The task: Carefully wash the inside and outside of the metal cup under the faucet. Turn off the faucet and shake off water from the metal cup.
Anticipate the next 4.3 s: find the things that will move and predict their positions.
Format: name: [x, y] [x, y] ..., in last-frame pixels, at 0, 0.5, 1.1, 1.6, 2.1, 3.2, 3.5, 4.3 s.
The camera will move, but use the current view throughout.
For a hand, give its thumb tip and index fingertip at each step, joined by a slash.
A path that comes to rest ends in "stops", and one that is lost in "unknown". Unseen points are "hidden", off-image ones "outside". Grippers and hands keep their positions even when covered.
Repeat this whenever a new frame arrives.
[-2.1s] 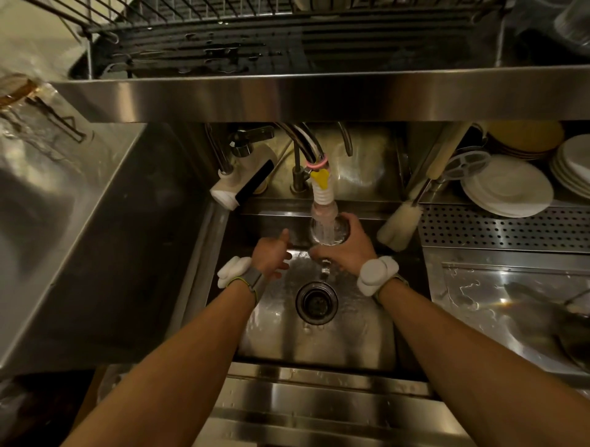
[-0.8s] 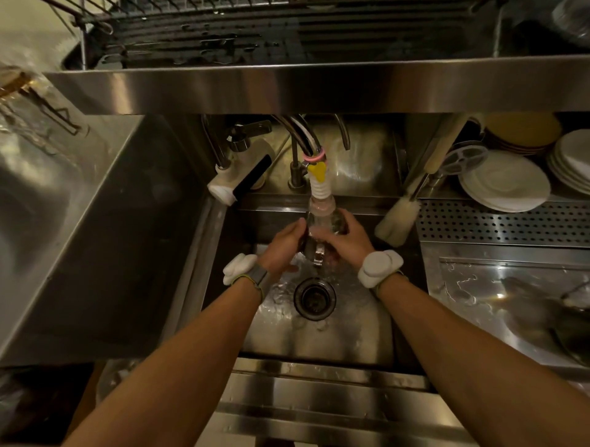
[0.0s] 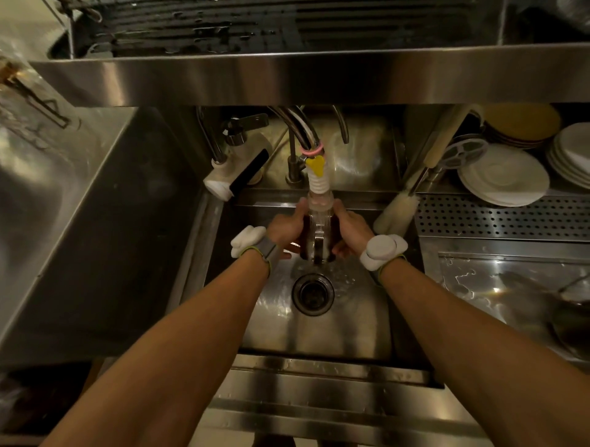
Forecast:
small shiny metal cup: [319, 237] [318, 232] [320, 229] [316, 226] [317, 228] [318, 240] [318, 232] [322, 266]
left hand: [307, 198]/[310, 228] [308, 222]/[313, 220] [275, 168]/[258, 154] [270, 144]/[252, 128] [270, 154]/[260, 126] [302, 219]/[310, 218] [310, 202]/[319, 207] [312, 237]/[324, 248]
right hand: [336, 199]/[329, 222] [325, 225]/[329, 212] [300, 250]/[323, 208] [297, 246]/[320, 207] [299, 251]/[320, 209] [319, 228]/[318, 212] [320, 209]/[313, 205] [325, 244]/[319, 245]

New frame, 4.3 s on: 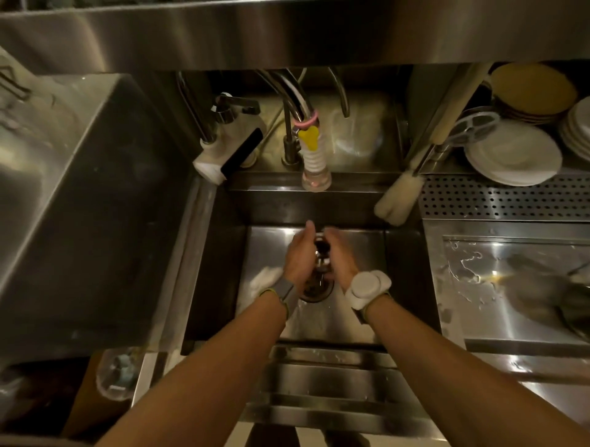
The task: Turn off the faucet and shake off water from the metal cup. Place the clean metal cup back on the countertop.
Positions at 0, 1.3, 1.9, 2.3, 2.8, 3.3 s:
small shiny metal cup: [321, 252] [367, 261] [516, 271] [507, 264] [504, 258] [502, 251]
larger dark metal cup: [577, 309] [577, 309] [577, 309] [577, 309] [577, 309] [585, 288]
left hand: [310, 222]/[323, 233] [365, 210]/[371, 238] [546, 219]/[508, 248] [521, 228]/[486, 245] outside outside
right hand: [324, 229]/[318, 230] [372, 227]/[374, 228] [532, 238]/[512, 252] [537, 240]/[510, 250] outside outside

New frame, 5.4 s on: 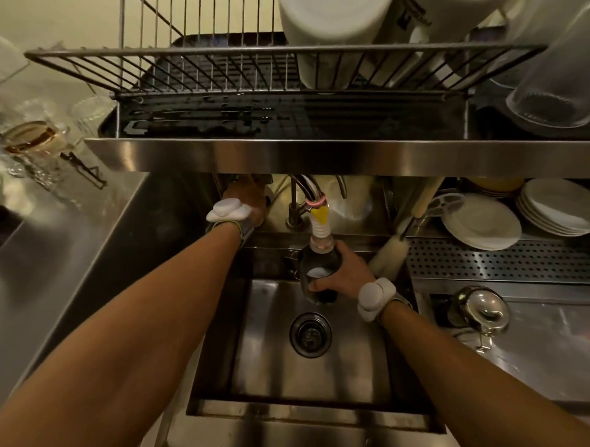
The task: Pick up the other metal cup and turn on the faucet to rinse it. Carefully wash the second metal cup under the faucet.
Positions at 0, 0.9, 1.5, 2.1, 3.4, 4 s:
larger dark metal cup: [321, 272] [320, 279] [318, 289] [324, 291] [315, 291] [316, 288]
right hand: [309, 286]/[319, 245] [307, 291]/[319, 250] [309, 300]/[321, 257] [315, 301]/[324, 256] [307, 301]/[319, 258] [311, 297]/[321, 254]

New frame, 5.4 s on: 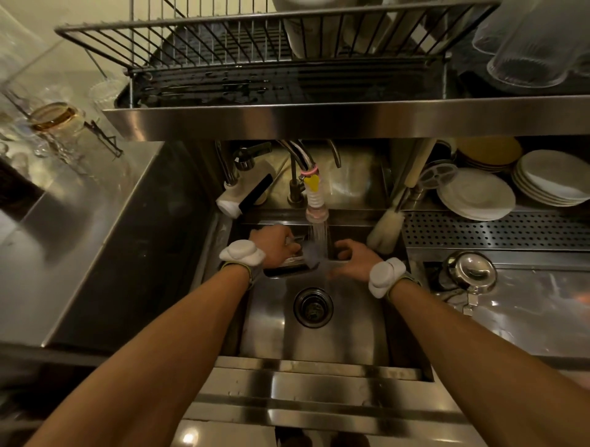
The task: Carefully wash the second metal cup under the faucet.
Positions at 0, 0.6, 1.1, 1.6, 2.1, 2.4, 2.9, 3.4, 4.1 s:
larger dark metal cup: [295, 253] [286, 251] [305, 254] [318, 250] [317, 248] [314, 248] [321, 248] [314, 252] [321, 251]
left hand: [299, 245]/[291, 246] [296, 242]/[289, 238] [292, 242]/[288, 250] [290, 237]/[291, 248] [274, 237]/[275, 246] [276, 237]/[277, 246] [276, 239]/[277, 252] [274, 239]/[274, 253] [279, 231]/[282, 249]
right hand: [323, 273]/[335, 243] [330, 274]/[336, 248] [329, 277]/[338, 238] [307, 271]/[327, 235] [303, 268]/[322, 235] [301, 270]/[319, 237] [307, 266]/[327, 232] [303, 271]/[318, 237] [308, 271]/[327, 235]

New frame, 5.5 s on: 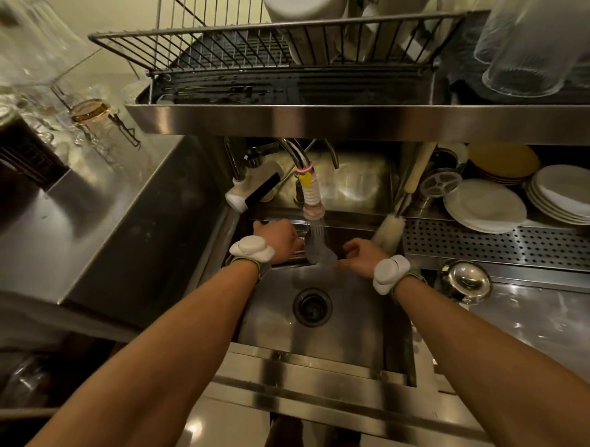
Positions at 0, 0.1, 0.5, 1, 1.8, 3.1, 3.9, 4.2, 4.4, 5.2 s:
larger dark metal cup: [289, 247] [291, 246] [289, 243] [288, 242] [315, 249] [320, 242] [307, 245] [311, 247] [314, 244] [298, 248]
left hand: [302, 236]/[290, 245] [300, 237]/[289, 245] [297, 238]/[283, 242] [291, 236]/[281, 239] [290, 232]/[294, 244] [274, 238]/[280, 244] [269, 233]/[274, 243] [272, 228]/[277, 240] [280, 227]/[281, 243] [290, 236]/[289, 242]
right hand: [331, 264]/[344, 246] [330, 263]/[343, 245] [328, 261]/[340, 245] [328, 262]/[339, 245] [302, 264]/[323, 230] [304, 255]/[331, 224] [295, 262]/[315, 228] [300, 263]/[320, 229] [301, 261]/[323, 228] [322, 267]/[346, 234]

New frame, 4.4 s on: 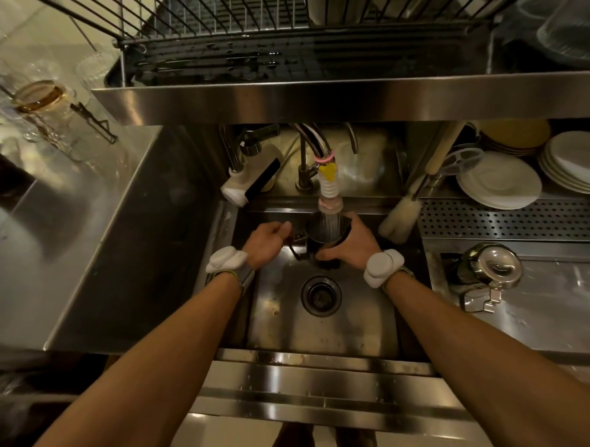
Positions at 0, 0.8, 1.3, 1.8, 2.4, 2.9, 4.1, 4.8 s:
larger dark metal cup: [328, 238] [312, 244] [303, 235] [298, 222] [299, 216] [334, 240] [341, 240] [327, 243]
left hand: [289, 222]/[291, 238] [302, 231]/[301, 238] [313, 227]/[302, 230] [304, 224]/[299, 225] [307, 226]/[302, 223] [306, 230]/[314, 231] [285, 220]/[287, 237] [289, 226]/[288, 242]
right hand: [317, 258]/[335, 218] [339, 262]/[359, 222] [346, 265]/[360, 230] [345, 261]/[358, 227] [343, 260]/[354, 230] [323, 263]/[338, 221] [332, 265]/[348, 221] [332, 270]/[340, 223]

